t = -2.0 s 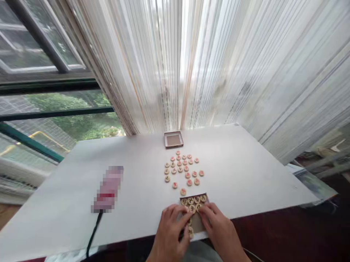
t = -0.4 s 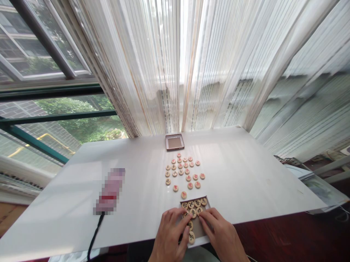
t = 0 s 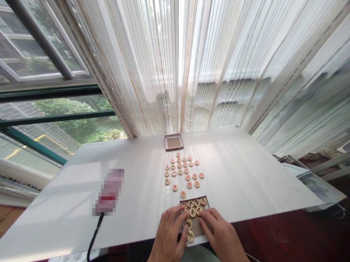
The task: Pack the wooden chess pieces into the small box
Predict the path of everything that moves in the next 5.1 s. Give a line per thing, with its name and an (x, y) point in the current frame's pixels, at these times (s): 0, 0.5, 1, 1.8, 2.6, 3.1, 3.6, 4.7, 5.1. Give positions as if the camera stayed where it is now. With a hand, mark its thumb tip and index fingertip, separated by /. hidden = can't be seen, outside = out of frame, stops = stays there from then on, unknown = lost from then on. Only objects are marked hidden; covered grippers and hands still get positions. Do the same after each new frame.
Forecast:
round wooden chess piece with black character: (167, 182) (167, 182) (167, 182) (168, 182) (183, 199) (194, 207) (195, 207) (195, 209) (205, 206)
left hand: (185, 226)/(190, 213) (177, 216)/(180, 207) (163, 182)/(165, 177) (168, 184)/(169, 182) (183, 204)/(182, 196) (194, 214)/(192, 210) (193, 212)/(193, 209) (195, 213)/(197, 203) (183, 215)/(182, 205)
right hand: (204, 217)/(198, 215) (210, 211)/(206, 208) (216, 190)/(214, 188) (217, 192)/(213, 191) (216, 194)/(214, 193) (198, 208)/(192, 201) (198, 211)/(192, 201) (197, 210)/(192, 205) (206, 202)/(202, 200)

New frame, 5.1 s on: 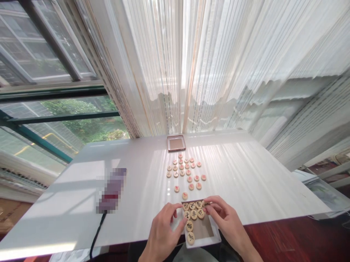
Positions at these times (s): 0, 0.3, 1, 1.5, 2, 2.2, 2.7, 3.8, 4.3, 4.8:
round wooden chess piece with black character: (206, 209) (206, 209) (203, 210) (201, 208) (193, 210) (194, 211) (194, 209) (202, 215) (202, 214) (200, 213)
left hand: (183, 217)/(183, 207) (187, 223)/(184, 203) (188, 229)/(183, 199) (189, 212)/(188, 201) (195, 211)/(196, 209) (195, 212)/(197, 206) (196, 213)/(198, 201) (188, 224)/(191, 218) stops
right hand: (207, 205)/(204, 202) (205, 207)/(202, 202) (203, 210)/(200, 203) (201, 210)/(197, 200) (199, 215)/(195, 209) (199, 213)/(194, 209) (199, 214)/(193, 206) (200, 216)/(200, 213) (202, 214)/(200, 213) (201, 216)/(197, 210)

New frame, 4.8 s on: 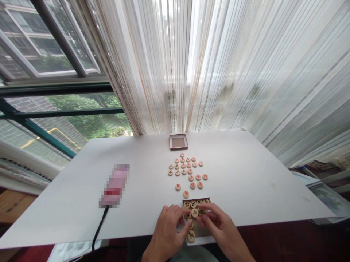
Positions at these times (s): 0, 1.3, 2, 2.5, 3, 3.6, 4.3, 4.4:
round wooden chess piece with black character: (201, 212) hidden (197, 224) stops
left hand: (189, 221)/(191, 216) (189, 223)/(193, 215) (187, 220)/(190, 218) (188, 220)/(191, 217) (187, 219)/(190, 217) (188, 221)/(190, 218) (173, 192)/(175, 196) (170, 183)/(172, 185)
right hand: (203, 215)/(198, 209) (207, 214)/(205, 210) (199, 221)/(198, 226) (202, 226)/(199, 227) (202, 228)/(199, 230) (201, 227)/(198, 230) (217, 196)/(215, 194) (216, 192)/(215, 191)

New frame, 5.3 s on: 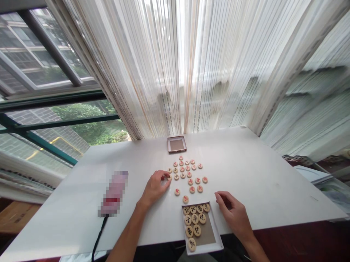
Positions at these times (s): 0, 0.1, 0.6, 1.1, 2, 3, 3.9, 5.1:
left hand: (169, 179)/(170, 177) (170, 180)/(170, 177) (173, 170)/(176, 169) (176, 170)/(177, 169) (185, 177)/(185, 178) (183, 177)/(182, 176) (168, 169)/(170, 168) (169, 175)/(172, 170)

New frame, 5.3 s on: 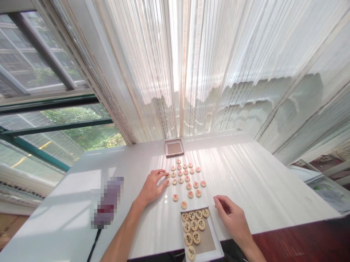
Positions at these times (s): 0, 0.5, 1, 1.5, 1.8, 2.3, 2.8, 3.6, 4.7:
left hand: (166, 181)/(169, 175) (174, 181)/(177, 177) (176, 182)/(180, 178) (176, 180)/(180, 176) (171, 176)/(174, 173) (172, 183)/(175, 180) (175, 200)/(178, 196) (182, 206)/(186, 206) (179, 199)/(185, 193)

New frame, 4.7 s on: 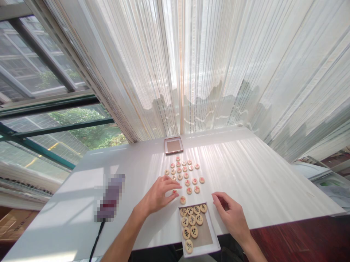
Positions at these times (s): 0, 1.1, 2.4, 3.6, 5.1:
round wooden chess piece with black character: (167, 172) (167, 172) (169, 173) (193, 214) (193, 214)
left hand: (178, 195)/(183, 189) (163, 171)/(165, 168) (170, 177)/(171, 171) (195, 217)/(197, 212) (193, 217)/(196, 207)
right hand: (214, 196)/(212, 196) (214, 198)/(212, 198) (214, 197)/(212, 198) (199, 216)/(196, 213) (196, 217)/(194, 211)

